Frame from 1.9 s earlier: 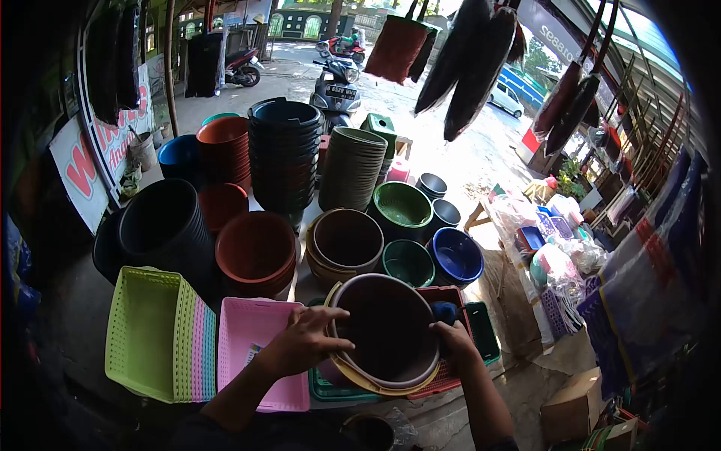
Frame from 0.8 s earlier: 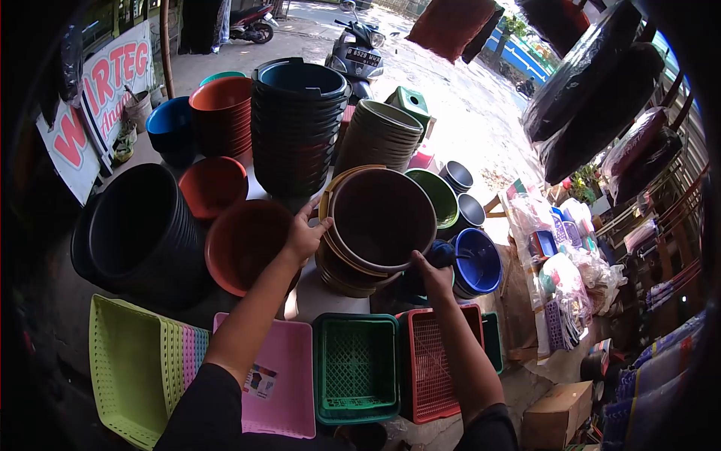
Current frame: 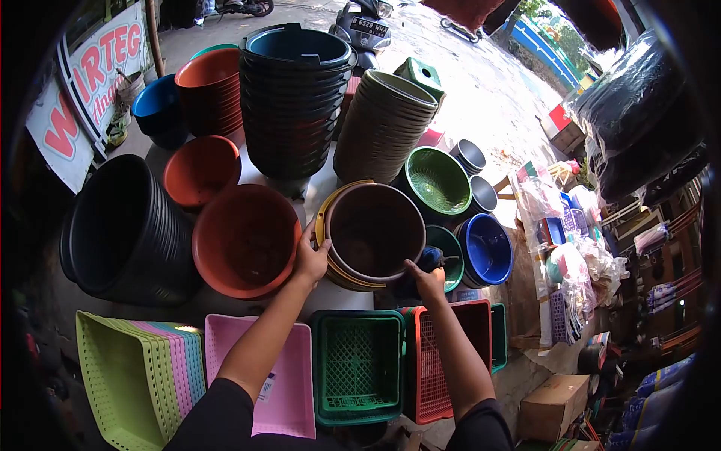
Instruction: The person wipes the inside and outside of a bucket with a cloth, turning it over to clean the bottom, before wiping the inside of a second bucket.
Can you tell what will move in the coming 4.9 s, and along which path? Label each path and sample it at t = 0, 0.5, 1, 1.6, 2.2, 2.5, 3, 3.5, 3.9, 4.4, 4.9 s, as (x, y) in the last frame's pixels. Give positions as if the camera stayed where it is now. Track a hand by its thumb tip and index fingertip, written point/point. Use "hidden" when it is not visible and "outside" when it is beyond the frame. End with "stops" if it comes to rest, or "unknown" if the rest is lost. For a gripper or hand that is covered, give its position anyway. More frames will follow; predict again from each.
brown bucket with yellow handle: (363, 425) (363, 425) (363, 425) (363, 425) (363, 425) (363, 425) (363, 425) (362, 425) (361, 424) (364, 428) outside
blue cloth: (429, 259) (427, 255) (415, 259) (422, 271) (388, 433) outside outside (362, 444) (358, 443) (361, 445) outside
left hand: (331, 241)/(317, 219) (331, 241)/(318, 220) (331, 240)/(319, 220) (330, 241)/(316, 220) (372, 339)/(369, 325) (392, 449)/(395, 442) (335, 425)/(338, 414) (347, 415)/(341, 404) (347, 418)/(346, 411) (353, 421)/(351, 415) (376, 450)/(378, 442)
right hand: (407, 263)/(419, 259) (415, 263)/(427, 257) (404, 269)/(414, 259) (411, 278)/(423, 274) (395, 434)/(390, 431) outside/(393, 450) outside (369, 444)/(370, 445) (366, 443)/(364, 443) (370, 445)/(366, 446) outside

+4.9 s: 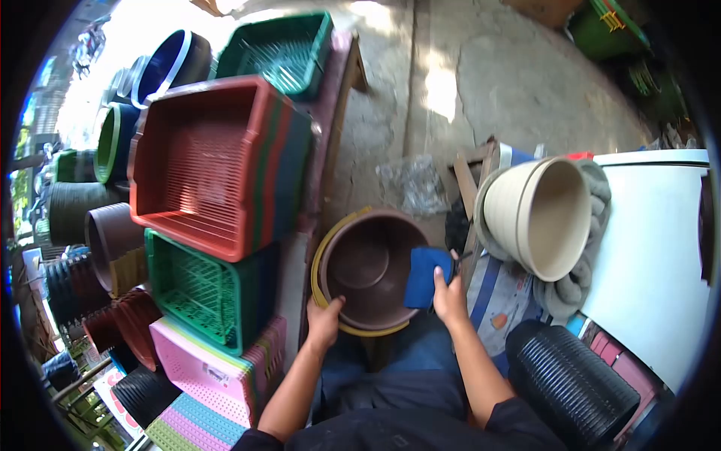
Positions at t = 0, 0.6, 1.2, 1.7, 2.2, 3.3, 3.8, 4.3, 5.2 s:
brown bucket with yellow handle: (373, 271) (368, 382) (318, 411) (285, 388) (327, 376) (240, 343) (237, 363) (251, 367) (264, 343)
blue cloth: (427, 276) hidden hidden hidden hidden hidden hidden (194, 330) (356, 309)
left hand: (341, 299)/(336, 285) (307, 420)/(296, 407) (259, 429)/(246, 420) (231, 409)/(216, 395) (260, 405)/(248, 390) (196, 370)/(180, 341) (184, 379)/(185, 373) (170, 374)/(205, 376) (164, 335)/(200, 342)
right hand: (438, 270)/(451, 255) (323, 331)/(321, 312) (303, 342)/(302, 317) (352, 313)/(357, 294) (270, 259)/(264, 249) (291, 240)/(252, 218) (177, 282)/(203, 283) (152, 329)/(187, 300) (396, 366)/(355, 306)

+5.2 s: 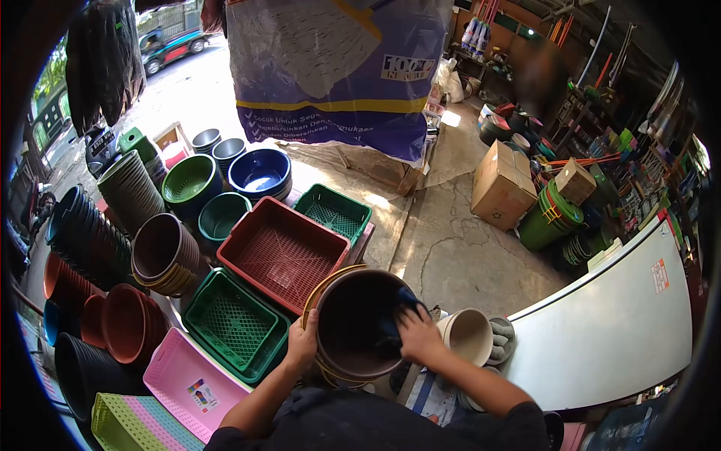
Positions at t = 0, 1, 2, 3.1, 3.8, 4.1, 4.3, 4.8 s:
brown bucket with yellow handle: (365, 322) (372, 337) (378, 339) (399, 328) (391, 349) (394, 330) (388, 306) (357, 277)
blue cloth: (397, 317) (423, 313) (375, 350) (402, 334) (406, 305) (387, 309) (370, 320) (398, 317)
left hand: (312, 311)/(320, 324) (327, 326)/(337, 335) (368, 356)/(369, 351) (373, 324)/(368, 329) (358, 348)/(358, 343) (357, 325)/(356, 331) (337, 298)/(347, 303) (315, 312)/(335, 306)
right hand: (403, 344)/(398, 315) (416, 314)/(420, 310) (387, 365)/(377, 339) (375, 371)/(374, 330) (399, 301)/(400, 304) (355, 341)/(367, 301) (342, 364)/(345, 319) (365, 343)/(393, 311)

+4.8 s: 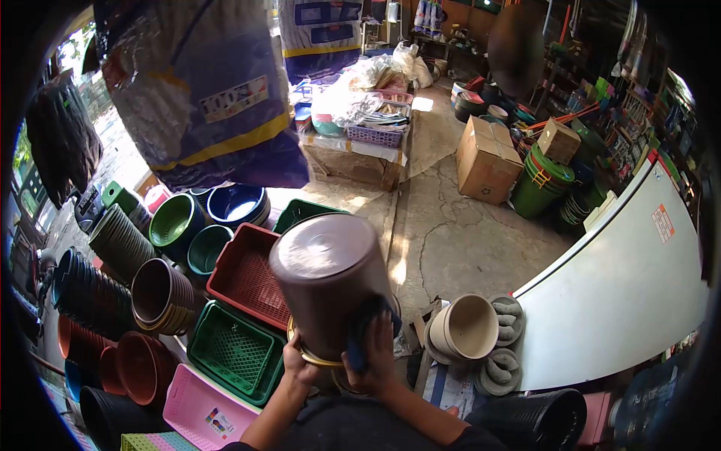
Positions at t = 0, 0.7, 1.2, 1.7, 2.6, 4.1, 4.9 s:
brown bucket with yellow handle: (333, 288) (361, 337) (351, 307) (369, 316) (349, 310) (313, 372) (208, 339)
blue cloth: (370, 325) (373, 284) (350, 320) (445, 292) (405, 329) (347, 312) (224, 301)
left hand: (298, 329)/(316, 320) (300, 330)/(307, 329) (299, 320)/(307, 317) (300, 329)/(321, 325) (294, 325)/(306, 317) (313, 406)/(309, 396) (168, 393)/(157, 385)
right hand: (341, 355)/(363, 319) (369, 295)/(372, 301) (332, 364)/(326, 322) (443, 298)/(423, 291) (389, 361)/(392, 334) (321, 311)/(334, 304) (214, 310)/(213, 301)

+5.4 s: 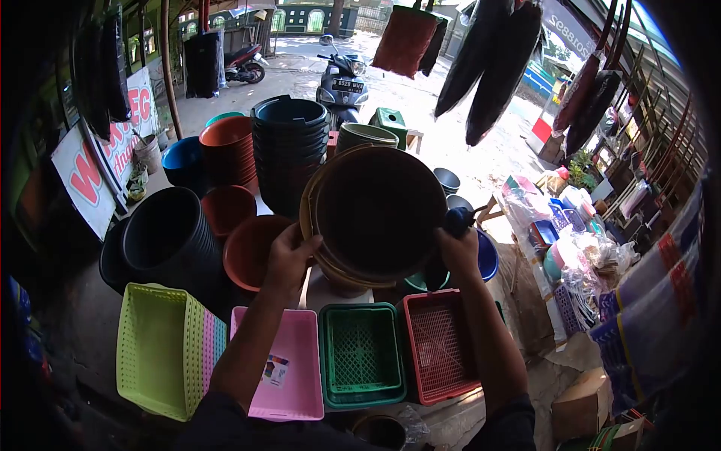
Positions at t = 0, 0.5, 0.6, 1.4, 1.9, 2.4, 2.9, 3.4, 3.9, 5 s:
brown bucket with yellow handle: (377, 214) (367, 222) (366, 224) (359, 237) stops
blue cloth: (456, 222) (421, 227) (417, 226) (415, 232) (400, 249) (378, 332) (379, 416) outside outside outside
left hand: (318, 238)/(316, 224) (326, 226)/(326, 222) (328, 229)/(327, 227) (330, 246)/(326, 244) (330, 245)/(323, 243) (325, 245)/(314, 238) (381, 372)/(380, 362) (363, 440)/(366, 437) (362, 425)/(360, 414) (364, 424)/(364, 413)
right hand: (439, 234)/(441, 231) (408, 230)/(415, 227) (403, 231)/(411, 229) (405, 235)/(415, 233) (390, 250)/(400, 246) (380, 328)/(386, 328) (388, 418)/(385, 415) outside outside outside

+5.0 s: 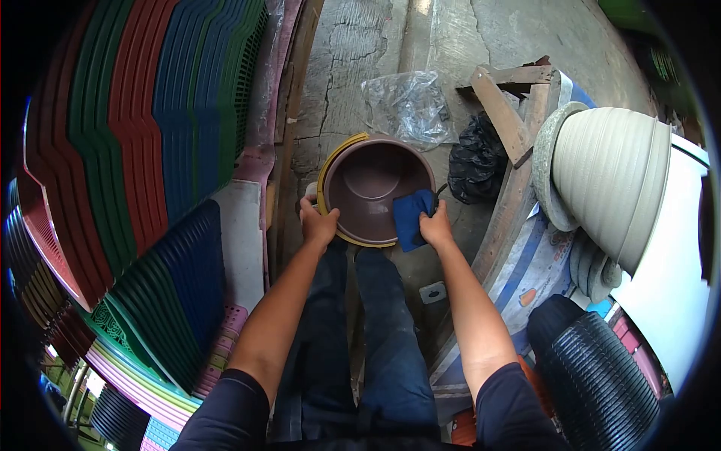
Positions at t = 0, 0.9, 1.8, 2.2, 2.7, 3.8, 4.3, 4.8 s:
brown bucket with yellow handle: (376, 192) (378, 190) (416, 259) outside hidden hidden hidden hidden
blue cloth: (412, 218) (414, 218) (479, 283) hidden hidden hidden hidden hidden
left hand: (333, 212)/(311, 199) (335, 210)/(325, 199) (332, 274)/(326, 244) outside unknown
right hand: (422, 214)/(437, 201) (423, 214)/(435, 203) (495, 286)/(486, 268) (370, 437)/(356, 391) (424, 408)/(420, 366) (480, 375)/(485, 332) (659, 342)/(660, 283) (475, 440)/(440, 398)

